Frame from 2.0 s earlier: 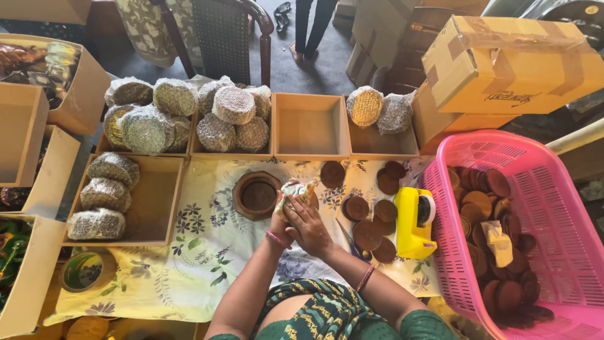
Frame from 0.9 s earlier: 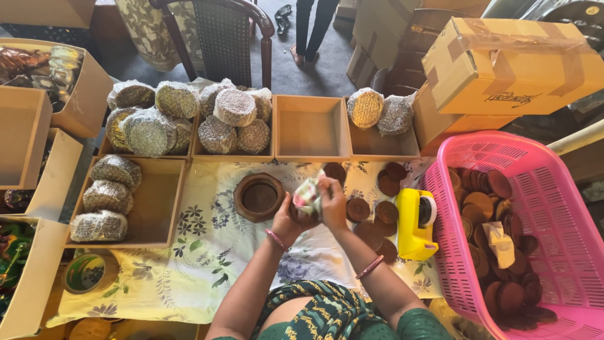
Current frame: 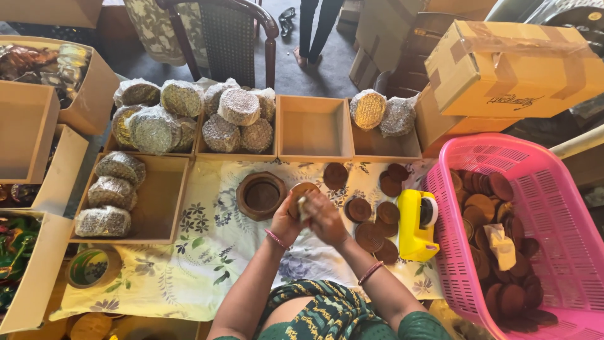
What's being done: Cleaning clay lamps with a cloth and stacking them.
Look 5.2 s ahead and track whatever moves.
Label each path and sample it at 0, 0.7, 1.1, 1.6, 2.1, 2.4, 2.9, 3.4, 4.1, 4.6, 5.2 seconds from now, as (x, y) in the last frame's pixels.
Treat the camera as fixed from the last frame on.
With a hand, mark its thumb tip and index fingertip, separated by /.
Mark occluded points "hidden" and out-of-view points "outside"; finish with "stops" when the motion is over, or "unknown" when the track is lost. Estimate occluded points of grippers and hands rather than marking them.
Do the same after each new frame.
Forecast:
small pale patterned cloth: (304, 208) (301, 192) (300, 187) (311, 180) (308, 184) (309, 238) (324, 185) (321, 204) hidden hidden hidden
round brown disc: (300, 197) (300, 208) (298, 208) (302, 209) (302, 212) (302, 204) (274, 197) (267, 190) stops
left hand: (288, 194)/(304, 190) (285, 192)/(294, 191) (291, 194)/(312, 189) (293, 192)/(315, 188) (292, 191)/(315, 190) (304, 200)/(307, 192) (268, 189)/(263, 185) (270, 199)/(252, 185) (263, 197)/(251, 185) (259, 197)/(247, 187) (256, 198)/(244, 188)
right hand: (309, 217)/(304, 202) (309, 197)/(308, 197) (303, 200)/(307, 180) (313, 190)/(319, 172) (303, 198)/(312, 180) (320, 203)/(312, 197) (324, 191)/(329, 182) (320, 210)/(329, 196) (335, 258)/(326, 256) (482, 219)/(484, 226) (485, 285)/(492, 284)

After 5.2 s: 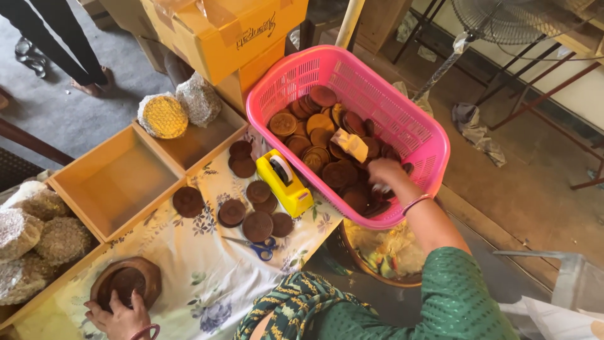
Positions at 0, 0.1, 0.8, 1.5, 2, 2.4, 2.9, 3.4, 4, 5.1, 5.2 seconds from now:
small pale patterned cloth: hidden hidden (229, 221) (206, 268) (207, 269) (184, 273) (195, 267) (208, 270) (216, 260) (209, 270) (215, 266)
round brown disc: hidden hidden (221, 244) (203, 260) (205, 259) (205, 272) (212, 266) (205, 263) (210, 260) stops
left hand: (137, 290)/(115, 292) (134, 288)/(113, 290) (210, 242)/(213, 238) (182, 264)/(194, 258) (188, 263)/(195, 258) (177, 266)/(194, 259) (194, 259)/(201, 255) (186, 265)/(197, 258) (190, 261)/(202, 255) stops
right hand: (371, 183)/(376, 177) (383, 162)/(381, 155) (221, 232)/(228, 212) (220, 265)/(212, 266) (224, 284)/(213, 290) (195, 287)/(178, 284) (205, 260)/(194, 259) (207, 267)/(206, 263) (223, 270)/(213, 264) (220, 287)/(207, 293) (227, 279)/(216, 285)

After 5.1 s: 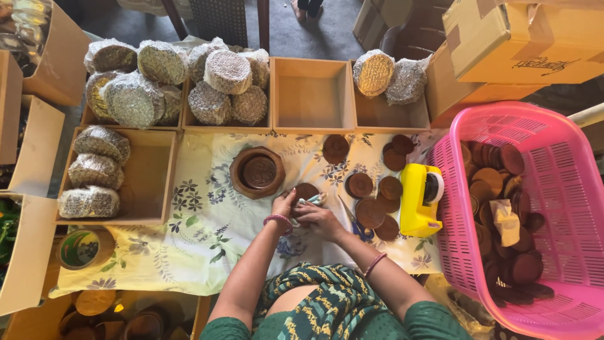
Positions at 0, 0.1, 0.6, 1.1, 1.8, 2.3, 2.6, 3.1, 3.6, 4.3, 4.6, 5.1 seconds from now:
small pale patterned cloth: (310, 204) (315, 205) (298, 194) (299, 185) (302, 191) (295, 187) (308, 205) (304, 199) (296, 185) (308, 207) (297, 189) (297, 189)
left hand: (293, 188)/(298, 188) (294, 189)/(299, 189) (283, 182)/(294, 189) (288, 186)/(296, 189) (285, 185)/(295, 192) (289, 186)/(293, 192) (291, 187)/(298, 187) (288, 184)/(297, 188) (289, 184)/(296, 187) (288, 186)/(296, 188) (282, 181)/(296, 191) (283, 181)/(294, 193)
right hand: (306, 223)/(296, 218) (313, 222)/(305, 219) (291, 208)/(287, 199) (300, 197)/(295, 185) (296, 212)/(289, 203) (298, 200)/(293, 187) (301, 221)/(305, 217) (299, 220)/(296, 216) (297, 200)/(292, 190) (307, 204)/(309, 193) (293, 208)/(290, 201) (294, 207)/(288, 199)

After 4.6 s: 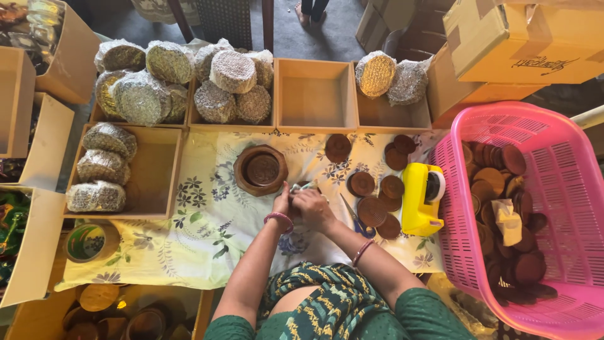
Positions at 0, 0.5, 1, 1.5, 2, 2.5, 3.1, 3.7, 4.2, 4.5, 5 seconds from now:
small pale patterned cloth: (301, 189) (301, 189) (307, 202) (320, 202) (314, 202) (310, 187) (307, 195) (310, 204) (311, 193) (319, 200) (315, 205)
round brown disc: (301, 200) (304, 194) (300, 196) (304, 197) (307, 193) (316, 205) (302, 188) (307, 195) stops
left hand: (286, 182)/(299, 191) (286, 182)/(298, 193) (290, 186)/(298, 189) (293, 186)/(300, 188) (294, 184)/(302, 186) (295, 172)/(302, 176) (285, 180)/(299, 186) (296, 185)/(302, 185) (292, 182)/(304, 190) (295, 187)/(303, 188) (296, 186)/(303, 188)
right hand: (297, 208)/(293, 201) (298, 206)/(292, 198) (306, 199)/(305, 186) (317, 214)/(317, 211) (310, 219)/(304, 215) (319, 198)/(317, 183) (301, 221)/(293, 208) (308, 221)/(301, 220) (305, 210)/(296, 202) (324, 203)/(316, 198) (312, 220)/(310, 217)

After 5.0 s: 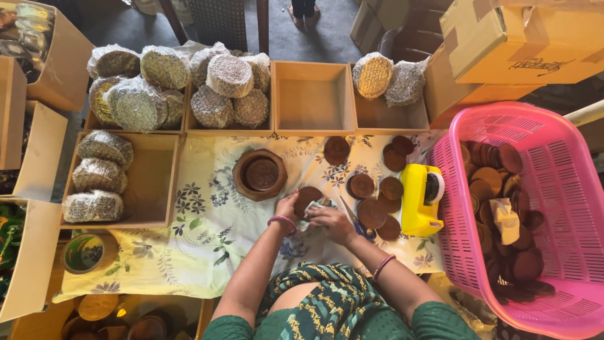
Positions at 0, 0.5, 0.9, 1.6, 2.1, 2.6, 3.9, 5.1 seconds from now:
small pale patterned cloth: (315, 209) (309, 201) (305, 208) (301, 194) (314, 207) (319, 208) (318, 211) (315, 207)
right hand: (313, 223)/(311, 220) (299, 228)/(295, 219) (307, 205)/(305, 191) (307, 204)/(300, 189) (319, 204)/(312, 193) (317, 219)/(313, 216) (323, 218)/(317, 219) (312, 226)/(307, 217)

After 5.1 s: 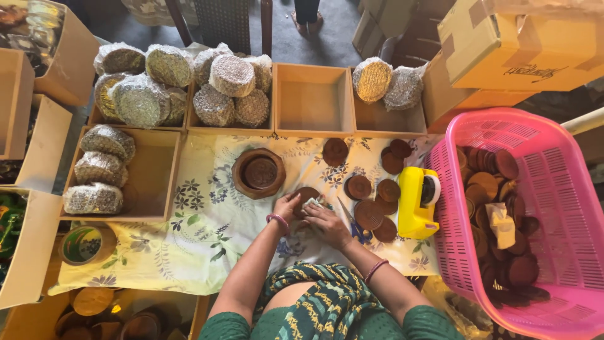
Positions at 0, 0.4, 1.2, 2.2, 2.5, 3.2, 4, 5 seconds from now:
small pale patterned cloth: (313, 205) (314, 172) (322, 156) (309, 159) (311, 162) (296, 220) (307, 216) (310, 168)
round brown disc: (306, 200) hidden hidden (303, 183) (302, 180) (301, 174) (300, 190) hidden
left hand: (299, 193)/(303, 191) (293, 177)/(317, 172) (284, 164)/(318, 157) (289, 168)/(317, 163) (291, 166)/(311, 160) (296, 167)/(297, 162) (302, 185)/(297, 182) (284, 174)/(309, 169)
right hand: (310, 224)/(305, 215) (302, 190)/(306, 173) (307, 173)/(317, 152) (300, 177)/(305, 156) (302, 184)/(304, 162) (307, 186)/(301, 187) (316, 179)/(308, 177) (297, 194)/(297, 177)

